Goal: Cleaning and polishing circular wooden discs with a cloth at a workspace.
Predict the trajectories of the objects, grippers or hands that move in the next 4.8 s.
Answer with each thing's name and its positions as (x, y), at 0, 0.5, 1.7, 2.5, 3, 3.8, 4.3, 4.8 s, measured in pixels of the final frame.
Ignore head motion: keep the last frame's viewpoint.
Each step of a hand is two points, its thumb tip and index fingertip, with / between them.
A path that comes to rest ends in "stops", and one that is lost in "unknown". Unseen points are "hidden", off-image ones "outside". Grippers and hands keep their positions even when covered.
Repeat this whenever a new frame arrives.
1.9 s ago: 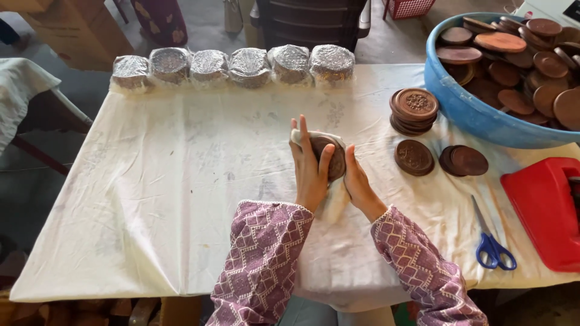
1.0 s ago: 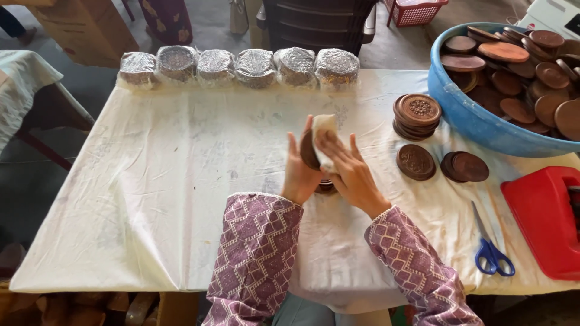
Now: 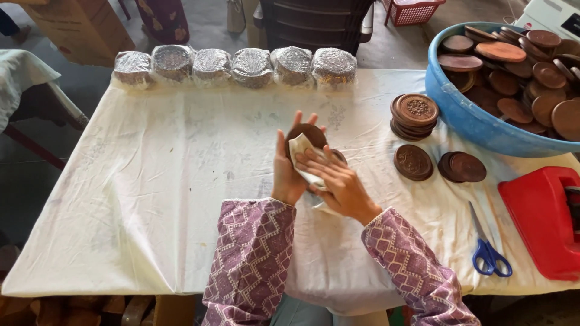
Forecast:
round brown wooden disc: (306, 145) (302, 143) (321, 147) (353, 141) (331, 154) (313, 137) (332, 143) (321, 154)
white polishing cloth: (306, 161) (317, 159) (339, 167) (352, 124) (353, 173) (310, 159) (344, 172) (355, 147)
left hand: (277, 131)/(300, 112) (272, 129)/(295, 109) (302, 136)/(314, 124) (346, 160)/(347, 131) (326, 144)/(295, 120) (275, 136)/(307, 118) (345, 159)/(341, 128) (321, 144)/(326, 129)
right hand: (308, 183)/(299, 164) (319, 175)/(314, 158) (330, 164)/(333, 152) (363, 142)/(355, 124) (349, 145)/(347, 143) (308, 174)/(302, 144) (352, 143)/(344, 136) (353, 145)/(353, 136)

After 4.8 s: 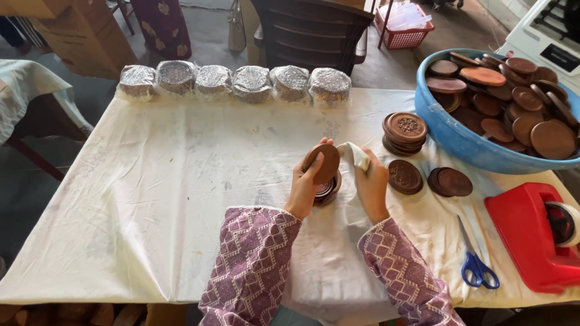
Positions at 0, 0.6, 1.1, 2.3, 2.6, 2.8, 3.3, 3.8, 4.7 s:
round brown wooden disc: (321, 164) (343, 164) (325, 170) (324, 156) (325, 175) (323, 177) (321, 181) (329, 177) (326, 181)
white polishing cloth: (354, 158) (337, 151) (359, 170) (349, 170) (344, 180) (343, 179) (325, 182) (412, 175) (394, 184)
left hand: (321, 155)/(326, 140) (361, 191)/(357, 150) (328, 163)/(323, 143) (296, 146)/(303, 138) (316, 157)/(316, 148) (314, 160)/(318, 150) (289, 148)/(286, 140) (339, 183)/(340, 158) (323, 203)/(334, 154)
right hand: (353, 156)/(353, 148) (368, 152)/(345, 147) (348, 157)/(351, 152) (351, 163)/(345, 143) (343, 166)/(336, 148) (334, 164)/(337, 153) (336, 185)/(323, 168) (407, 161)/(409, 153) (391, 174)/(394, 164)

